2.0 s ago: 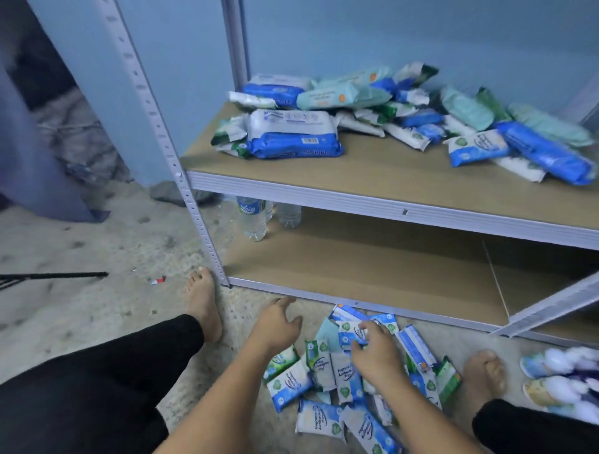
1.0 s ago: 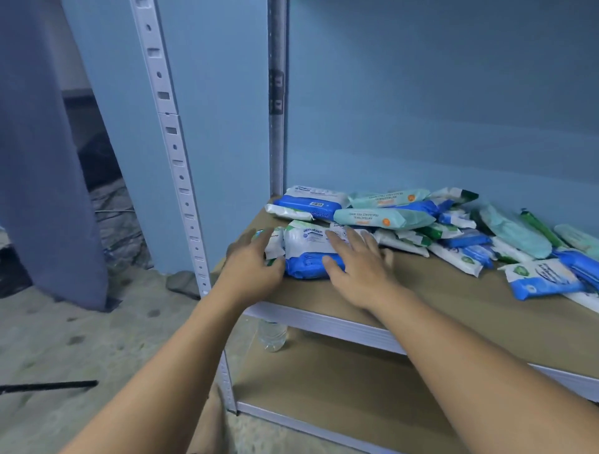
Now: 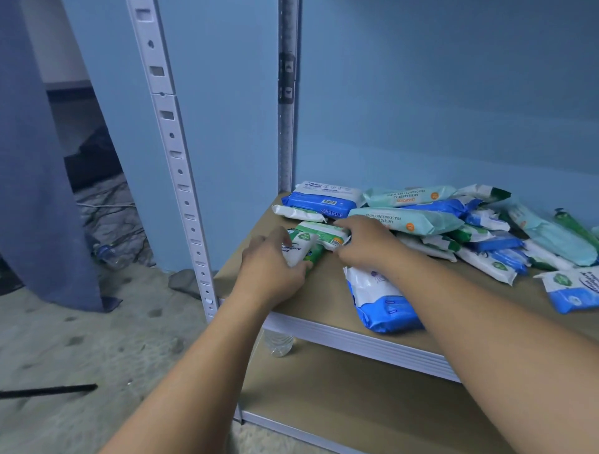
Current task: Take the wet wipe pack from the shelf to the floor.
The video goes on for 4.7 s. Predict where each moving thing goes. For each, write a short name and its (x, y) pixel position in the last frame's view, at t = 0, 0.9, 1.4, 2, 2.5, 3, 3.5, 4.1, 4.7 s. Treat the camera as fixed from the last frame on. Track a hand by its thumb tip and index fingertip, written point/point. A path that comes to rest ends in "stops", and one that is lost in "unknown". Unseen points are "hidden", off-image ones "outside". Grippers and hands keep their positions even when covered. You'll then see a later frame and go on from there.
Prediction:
small green and white wipe packs: (299, 248) (276, 243) (281, 240) (283, 242) (291, 259) (361, 400) outside outside outside
small green-striped white wipe packs: (324, 233) (311, 197) (285, 216) (302, 222) (323, 205) hidden outside outside outside
left hand: (309, 260)/(290, 243) (273, 261)/(261, 252) (283, 256)/(269, 247) (284, 257)/(269, 250) (282, 281)/(266, 270) (364, 448)/(334, 404) outside outside outside
right hand: (337, 251)/(331, 231) (336, 207)/(330, 200) (304, 228)/(307, 224) (302, 231)/(323, 227) (315, 219)/(332, 223) outside outside outside outside

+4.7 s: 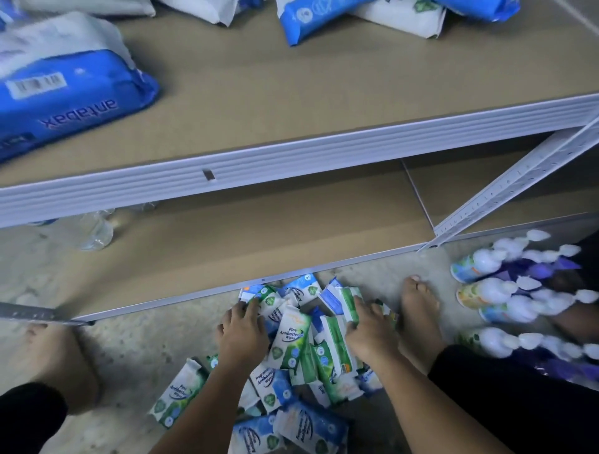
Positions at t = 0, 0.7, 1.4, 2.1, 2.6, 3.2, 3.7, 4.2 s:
large blue and white wipe pack: (61, 84) (61, 84) (61, 84) (61, 84) (61, 84) (39, 85) outside (176, 432)
large blue and white wipe pack: (482, 7) (482, 7) (482, 7) outside outside outside hidden (286, 452)
left hand: (260, 315)/(253, 294) (201, 308)/(218, 300) outside outside outside (33, 81)/(14, 25) (35, 191)/outside outside/(153, 427)
right hand: (350, 321)/(358, 294) (325, 323)/(308, 269) (279, 42)/outside outside outside (158, 35)/outside (109, 187)/outside (261, 427)/(307, 357)

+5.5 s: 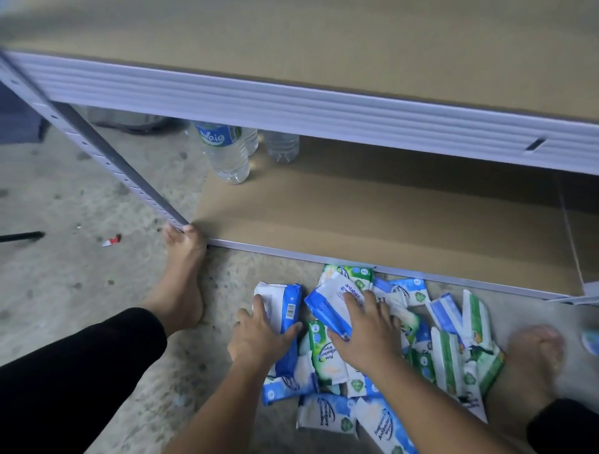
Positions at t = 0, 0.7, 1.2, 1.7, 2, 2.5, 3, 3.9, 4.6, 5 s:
large blue and white wipe pack: (279, 318) (289, 340) stops
large blue and white wipe pack: (339, 307) (364, 325) stops
small blue, white and green wipe packs: outside outside outside outside outside outside outside outside outside (459, 48)
left hand: (301, 321)/(258, 299) (340, 280)/(316, 255) (555, 76)/(544, 19) outside outside outside outside outside outside (441, 61)/outside
right hand: (329, 328)/(347, 290) (442, 321)/(459, 261) outside outside outside outside outside outside outside outside

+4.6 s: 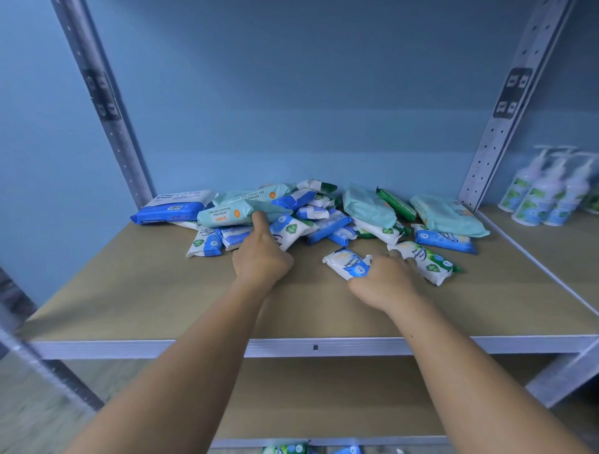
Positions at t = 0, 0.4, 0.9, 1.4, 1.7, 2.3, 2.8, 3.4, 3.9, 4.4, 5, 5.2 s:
small blue, white and green wipe packs: (289, 230) (271, 305) (276, 309) (280, 314) (284, 341) outside outside outside outside outside stops
small blue and white wipe packs: (349, 265) (354, 289) (355, 280) (354, 291) (366, 318) outside outside outside outside outside hidden hidden
left hand: (276, 256)/(266, 226) (247, 324)/(255, 276) (285, 316)/(260, 279) (286, 329)/(258, 303) (295, 350)/(268, 315) outside/(354, 439) outside/(353, 449) outside/(313, 444) outside (289, 449)/(290, 408) (358, 343)/(378, 318) (353, 294)/(359, 269)
right hand: (356, 281)/(372, 260) (366, 310)/(377, 294) (334, 287)/(371, 238) (347, 309)/(377, 301) (360, 336)/(397, 328) outside outside outside outside outside/(354, 439) (455, 316)/(443, 312) (445, 283)/(433, 273)

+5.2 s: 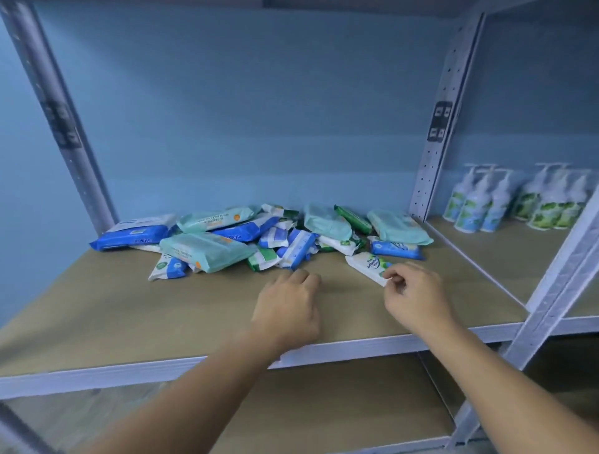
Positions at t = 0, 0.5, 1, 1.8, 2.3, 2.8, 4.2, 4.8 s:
small blue wipe packs: (297, 249) (298, 242) (309, 245) (331, 269) (334, 271) (331, 317) outside outside
small green-white and blue wipe packs: (372, 268) (369, 254) (371, 252) (391, 263) (388, 282) (383, 315) outside outside
left hand: (311, 303)/(317, 280) (312, 252)/(289, 245) (311, 257)/(300, 239) (322, 284)/(336, 255) (341, 294)/(312, 280) (333, 326)/(305, 318) outside outside
right hand: (392, 287)/(383, 279) (373, 263)/(381, 260) (371, 263)/(376, 250) (399, 275)/(390, 256) unknown

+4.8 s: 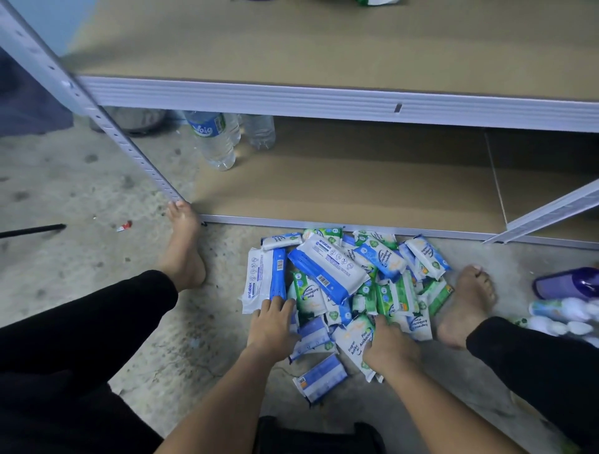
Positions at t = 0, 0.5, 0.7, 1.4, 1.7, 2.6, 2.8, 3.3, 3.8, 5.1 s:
small blue wipe packs: (309, 337) (279, 331) stops
small green-white and blue wipe packs: (358, 344) (366, 365) hidden hidden hidden hidden hidden hidden hidden hidden
mint green wipe pack: outside outside outside outside outside (276, 16) (279, 25) (279, 28) (247, 184) (222, 257)
mint green wipe pack: outside outside outside outside outside outside outside (367, 39) (356, 197) (272, 252)
left hand: (302, 331)/(293, 297) (302, 274)/(298, 259) (282, 207)/(282, 184) outside outside (303, 28)/(272, 8) (286, 29)/outside (294, 44)/(244, 21) (267, 209)/(228, 162) (236, 279)/(232, 274)
right hand: (369, 342)/(377, 321) (352, 279)/(357, 261) (351, 212)/(351, 194) outside outside (434, 8)/(451, 5) (412, 43)/(440, 26) (344, 61)/(390, 6) (335, 216)/(357, 200) (275, 279)/(290, 249)

